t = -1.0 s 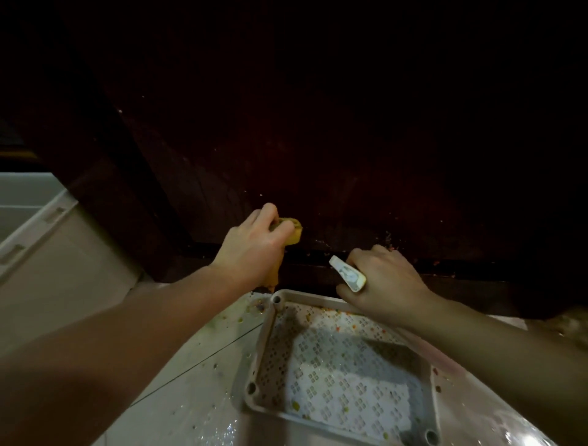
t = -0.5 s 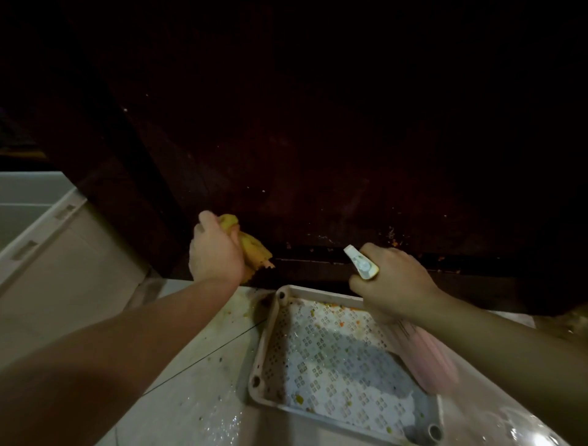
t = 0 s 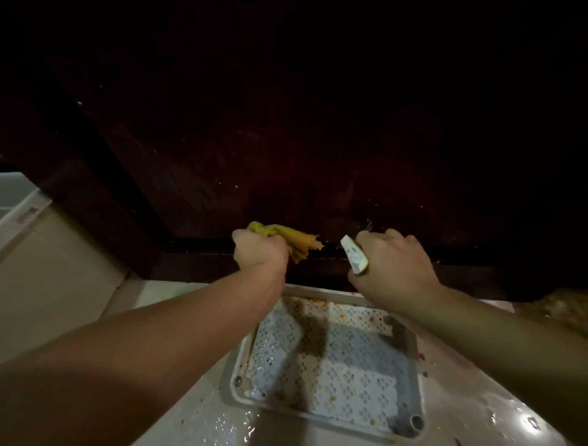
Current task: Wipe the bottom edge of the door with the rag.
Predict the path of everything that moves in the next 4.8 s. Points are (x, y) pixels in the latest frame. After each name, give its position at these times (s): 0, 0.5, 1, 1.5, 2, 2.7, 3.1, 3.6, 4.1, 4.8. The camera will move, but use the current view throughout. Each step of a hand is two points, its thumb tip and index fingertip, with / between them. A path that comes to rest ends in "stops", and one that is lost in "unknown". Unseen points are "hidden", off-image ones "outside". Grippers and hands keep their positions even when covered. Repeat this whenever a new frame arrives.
yellow rag: (287, 239) (356, 257) (322, 237) (392, 252) (379, 266) (406, 256) (485, 261) (500, 295) (521, 258) (486, 293)
pink spray bottle with white nozzle: (390, 303) (439, 323) (464, 324) (523, 332) (533, 344) (554, 352) (583, 367) outside outside outside
left hand: (268, 239)/(258, 233) (336, 248)/(329, 242) (307, 233)/(301, 220) (382, 245)/(380, 231) (366, 262)/(363, 254) (405, 254)/(404, 244) (478, 257)/(479, 248) (484, 288)/(488, 286) (514, 257)/(520, 258) (471, 276)/(479, 282)
right hand: (346, 251)/(356, 252) (387, 280)/(392, 269) (404, 269)/(412, 261) (452, 268)/(467, 265) (456, 282)/(466, 276) (478, 286)/(491, 279) (502, 288)/(523, 289) (532, 304)/(543, 298) (533, 291)/(551, 289) (519, 298)/(538, 292)

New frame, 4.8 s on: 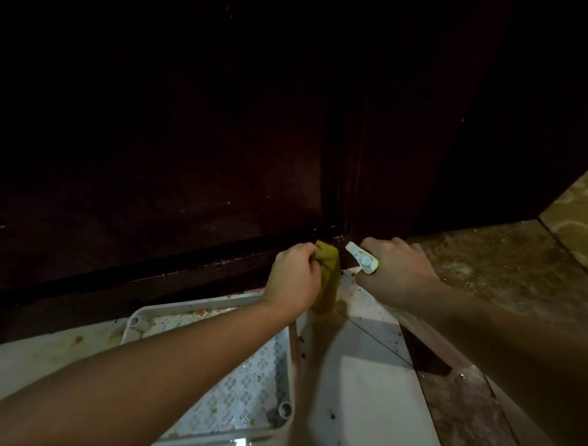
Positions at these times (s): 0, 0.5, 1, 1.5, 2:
yellow rag: (327, 269) (342, 238) (333, 292) (222, 309) (165, 379)
pink spray bottle with white nozzle: (415, 317) (408, 315) (418, 325) (297, 316) (178, 350)
left hand: (311, 256)/(322, 259) (328, 232)/(343, 226) (319, 270)/(330, 288) (205, 279)/(217, 279) (144, 414)/(179, 368)
right hand: (351, 267)/(363, 257) (346, 260)/(359, 255) (350, 276)/(356, 268) (232, 262)/(241, 253) (159, 330)/(172, 296)

